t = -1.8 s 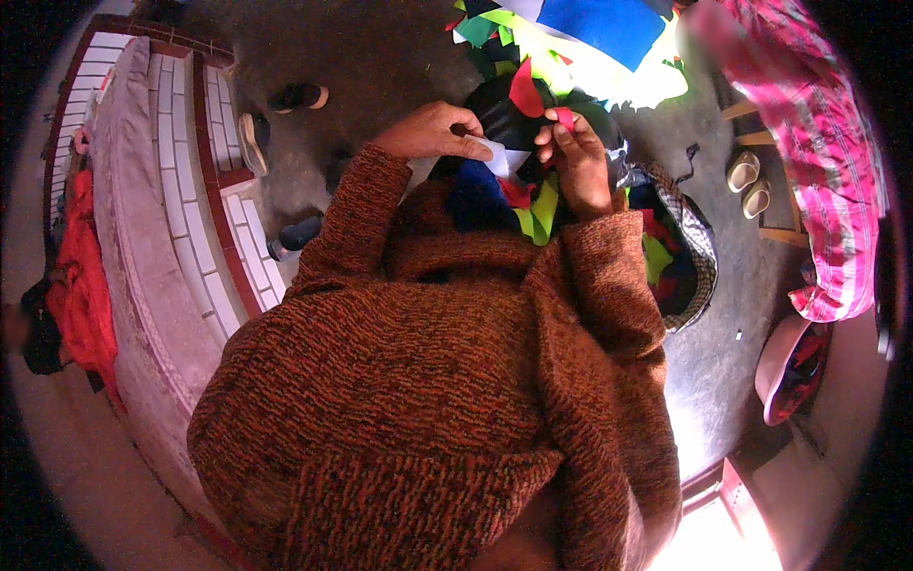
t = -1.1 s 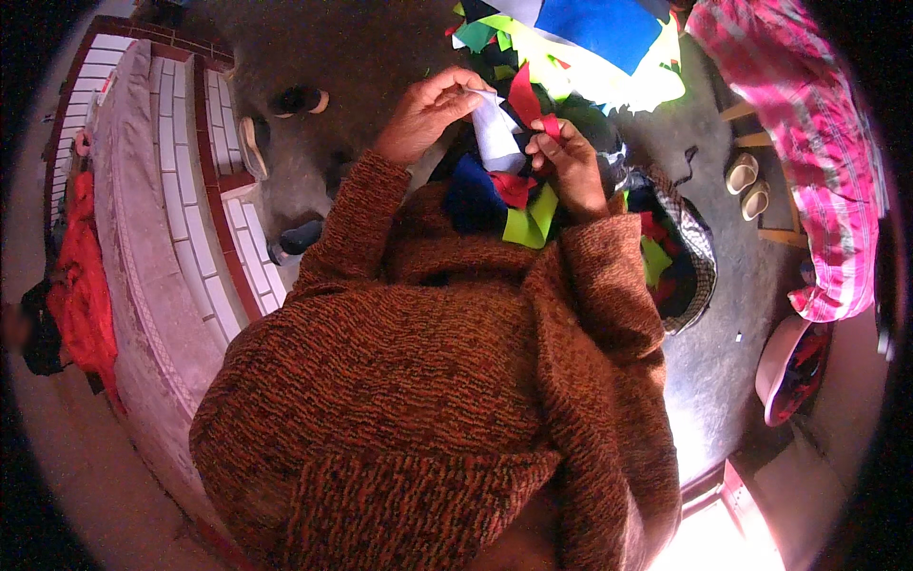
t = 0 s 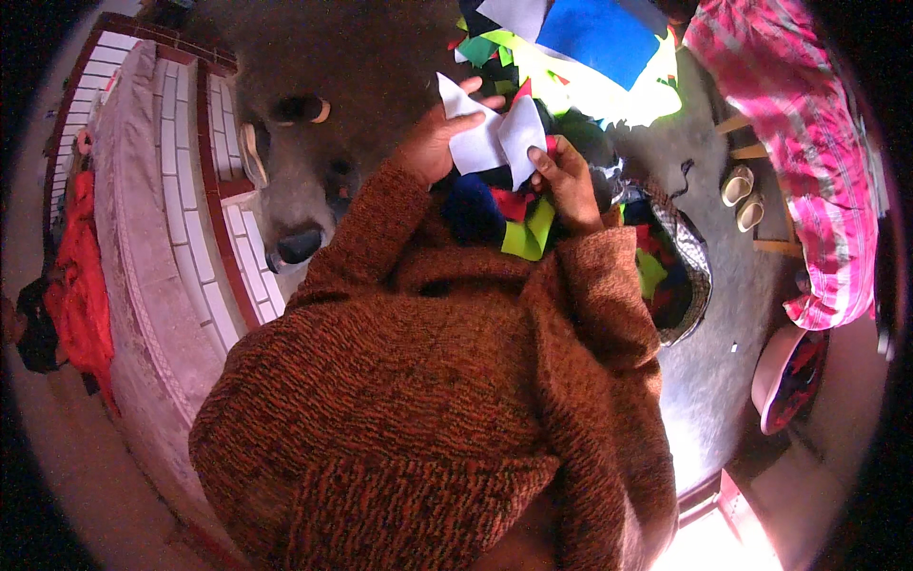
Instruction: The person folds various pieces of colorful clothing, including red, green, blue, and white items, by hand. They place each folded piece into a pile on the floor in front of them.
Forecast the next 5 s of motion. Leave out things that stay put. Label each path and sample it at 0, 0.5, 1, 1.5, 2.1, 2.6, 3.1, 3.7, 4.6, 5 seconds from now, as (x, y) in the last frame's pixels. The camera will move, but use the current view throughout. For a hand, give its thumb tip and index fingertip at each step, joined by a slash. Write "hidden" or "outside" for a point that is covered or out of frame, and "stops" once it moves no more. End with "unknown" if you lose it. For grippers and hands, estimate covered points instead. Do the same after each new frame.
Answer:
white pointed fabric piece: (469, 128) (460, 85) outside outside (545, 9) stops
white wide fabric piece: (522, 138) (524, 140) (520, 146) (517, 149) (523, 141) (561, 129) (547, 121) (558, 134) (542, 139) (539, 138)
small red fabric strip: (525, 91) (552, 142) (525, 96) (526, 100) (523, 96) (582, 137) (573, 129) hidden hidden hidden
left hand: (476, 116)/(482, 87) (447, 84)/(461, 57) outside outside (463, 12)/outside (527, 106)/(539, 110) (526, 107)/(532, 113) (541, 144)/(543, 137) (522, 103)/(534, 97) (530, 120)/(540, 112)
right hand: (535, 152)/(535, 153) (537, 151)/(533, 146) (532, 154)/(528, 149) (525, 162)/(522, 151) (533, 158)/(529, 147) (567, 140)/(567, 114) (568, 142)/(566, 125) (551, 153)/(560, 121) (579, 143)/(572, 145) (573, 141)/(565, 136)

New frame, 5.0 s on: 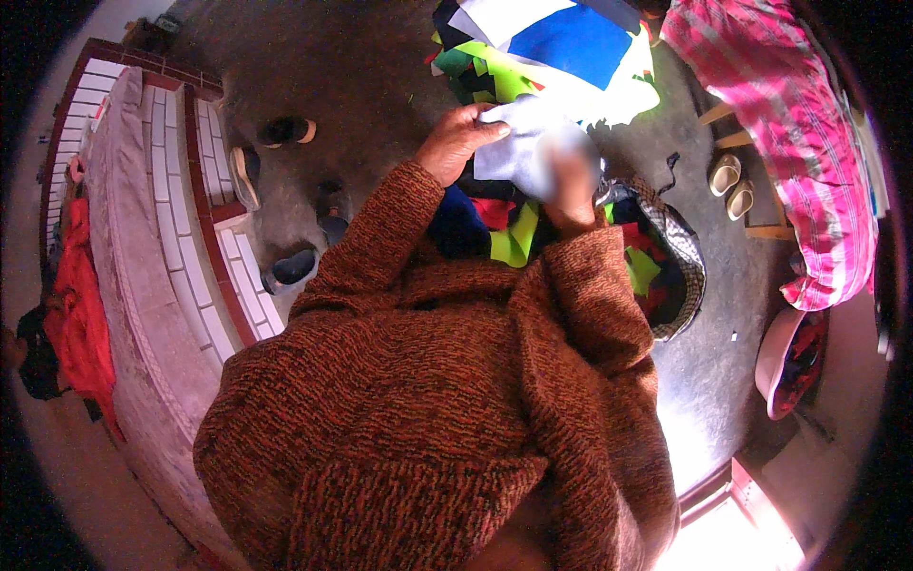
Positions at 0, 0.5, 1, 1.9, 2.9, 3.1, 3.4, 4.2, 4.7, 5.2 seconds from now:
left hand: (508, 129)/(517, 119) (503, 117)/(511, 117) (509, 129)/(517, 114) (505, 128)/(517, 112) (496, 121)/(486, 132) (496, 121)/(483, 132) (478, 107)/(472, 130) (514, 132)/(522, 98) (505, 133)/(524, 92) (494, 138)/(524, 91)
right hand: (553, 146)/(545, 141) (562, 147)/(553, 145) (557, 147)/(551, 124) (572, 144)/(553, 123) (554, 158)/(555, 156) (555, 156)/(549, 138) (582, 151)/(550, 135) (560, 152)/(549, 129) stops

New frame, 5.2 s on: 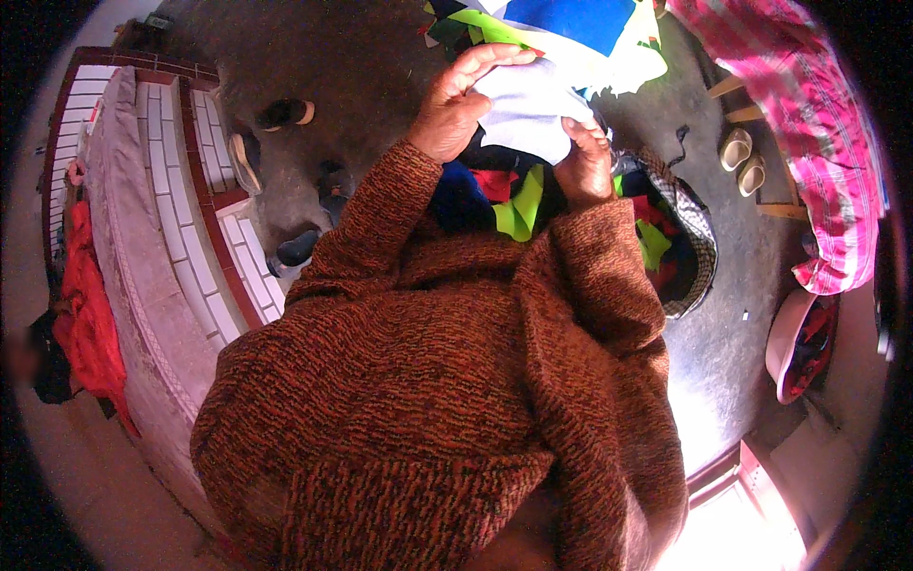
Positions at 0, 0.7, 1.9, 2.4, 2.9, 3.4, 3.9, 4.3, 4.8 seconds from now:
white wide fabric piece: (528, 108) (545, 85) outside stops
left hand: (492, 106)/(521, 55) (510, 70)/(538, 25) (563, 19)/outside (557, 3)/outside (566, 14)/(561, 4) (549, 78)/(550, 64) (535, 168)/(568, 107) (517, 169)/(531, 116) (510, 199)/(499, 186)
right hand: (567, 121)/(557, 92) (558, 122)/(556, 103) (564, 118)/(558, 109) (562, 118)/(555, 111) stops

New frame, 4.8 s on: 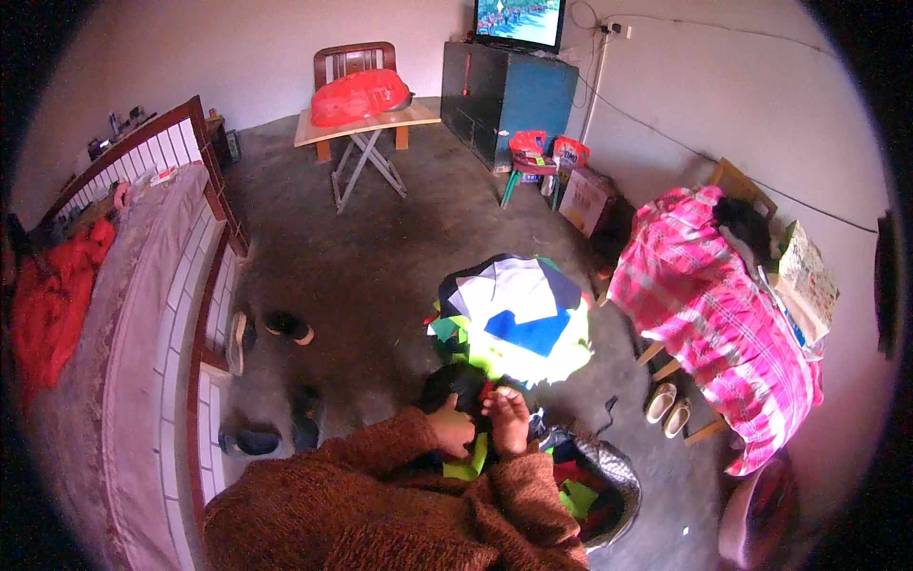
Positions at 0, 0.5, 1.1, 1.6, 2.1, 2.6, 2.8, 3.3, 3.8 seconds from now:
red fabric piece: hidden hidden (477, 429) (478, 422) (474, 420) (474, 422) (473, 418) (473, 415) (465, 402)
dark navy fabric piece: hidden (482, 427) (474, 417) (482, 407) (490, 399) stops
left hand: (461, 454)/(454, 444) (483, 431)/(476, 425) (485, 405)/(486, 398) (481, 412)/(484, 398) (485, 401)/(481, 399) (487, 409)/(470, 405) (485, 412)/(474, 399) (478, 397)/(482, 388) (468, 386)/(470, 378)
right hand: (502, 397)/(501, 391) (508, 396)/(496, 387) (484, 410)/(486, 398) (501, 400)/(495, 396) (475, 419)/(501, 376) (489, 406)/(486, 397) (498, 401)/(490, 395) (506, 400)/(498, 397) (507, 397)/(500, 389)

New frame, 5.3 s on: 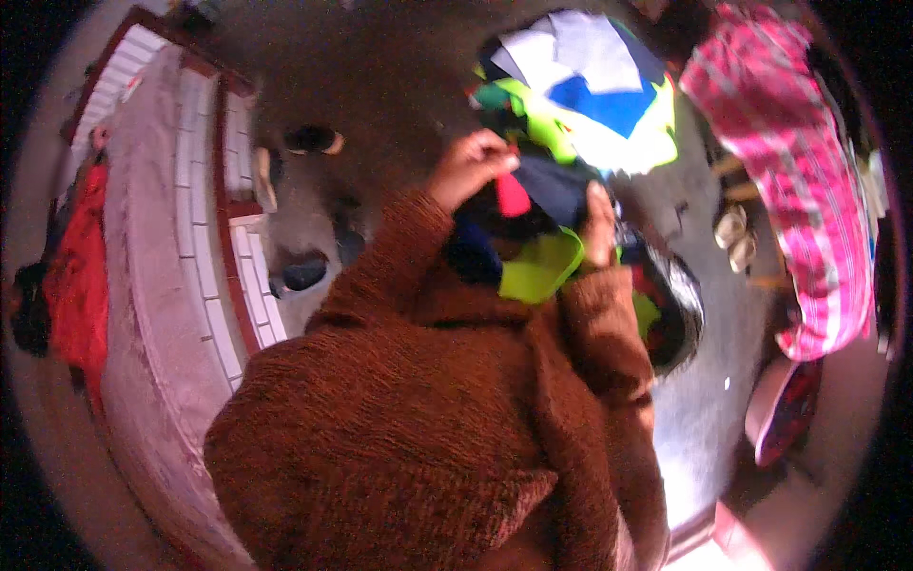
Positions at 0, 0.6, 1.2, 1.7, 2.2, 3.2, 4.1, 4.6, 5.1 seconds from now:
red fabric piece: (511, 190) (483, 176) (479, 173) (557, 192) (553, 202) (554, 203) (551, 208) (565, 136) (655, 45)
left hand: (515, 165)/(510, 160) (525, 167)/(515, 162) (481, 140)/(473, 140) (542, 160)/(545, 163) (541, 173)/(538, 173) (545, 191)/(558, 198) (542, 203)/(555, 195) (523, 143)/(528, 133) (606, 41)/(611, 33)
right hand: (588, 189)/(578, 182) (600, 188)/(582, 186) (595, 184)/(579, 176) (586, 184)/(568, 168) (596, 183)/(563, 170) (564, 207)/(564, 173) (557, 219)/(552, 169) (559, 201)/(554, 174) (539, 204)/(531, 189)

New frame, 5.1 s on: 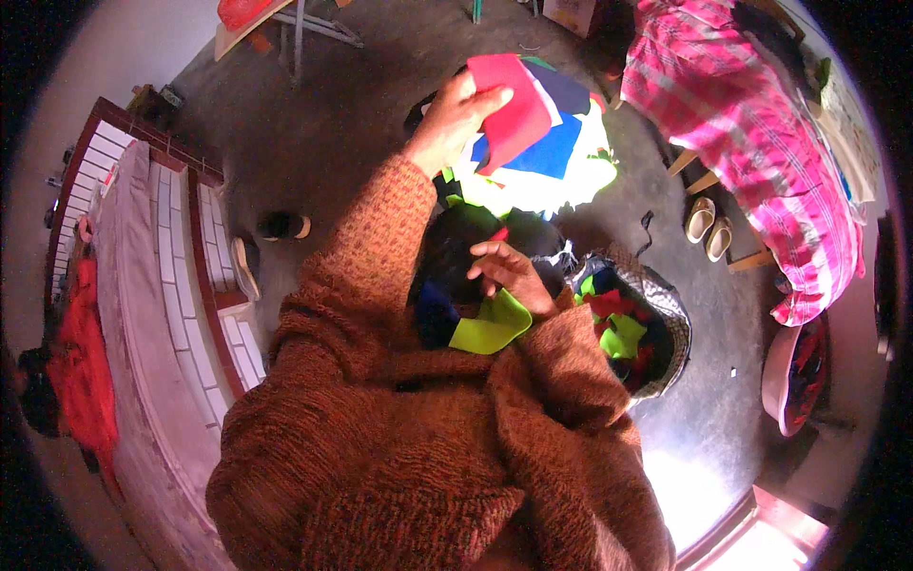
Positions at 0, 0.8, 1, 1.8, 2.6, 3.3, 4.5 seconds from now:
small red fabric strip: (499, 236) (503, 235) (501, 235) (497, 240) hidden hidden (479, 273)
red fabric piece: (511, 108) (531, 93) (534, 121) hidden (502, 128) (502, 128) hidden
lime green fabric piece: (491, 325) (491, 325) (491, 325) (500, 320) (484, 275) (457, 233) hidden
left hand: (508, 91)/(515, 80) (491, 76)/(477, 44) (512, 112)/(514, 82) (507, 293)/(503, 273) (476, 238)/(472, 245) (448, 175)/(453, 185) (440, 274)/(436, 258)
right hand: (485, 264)/(476, 251) (486, 266)/(476, 252) (497, 254)/(481, 246) (576, 227)/(529, 217) (534, 253)/(502, 217) (493, 257)/(488, 231) (504, 245)/(491, 234)

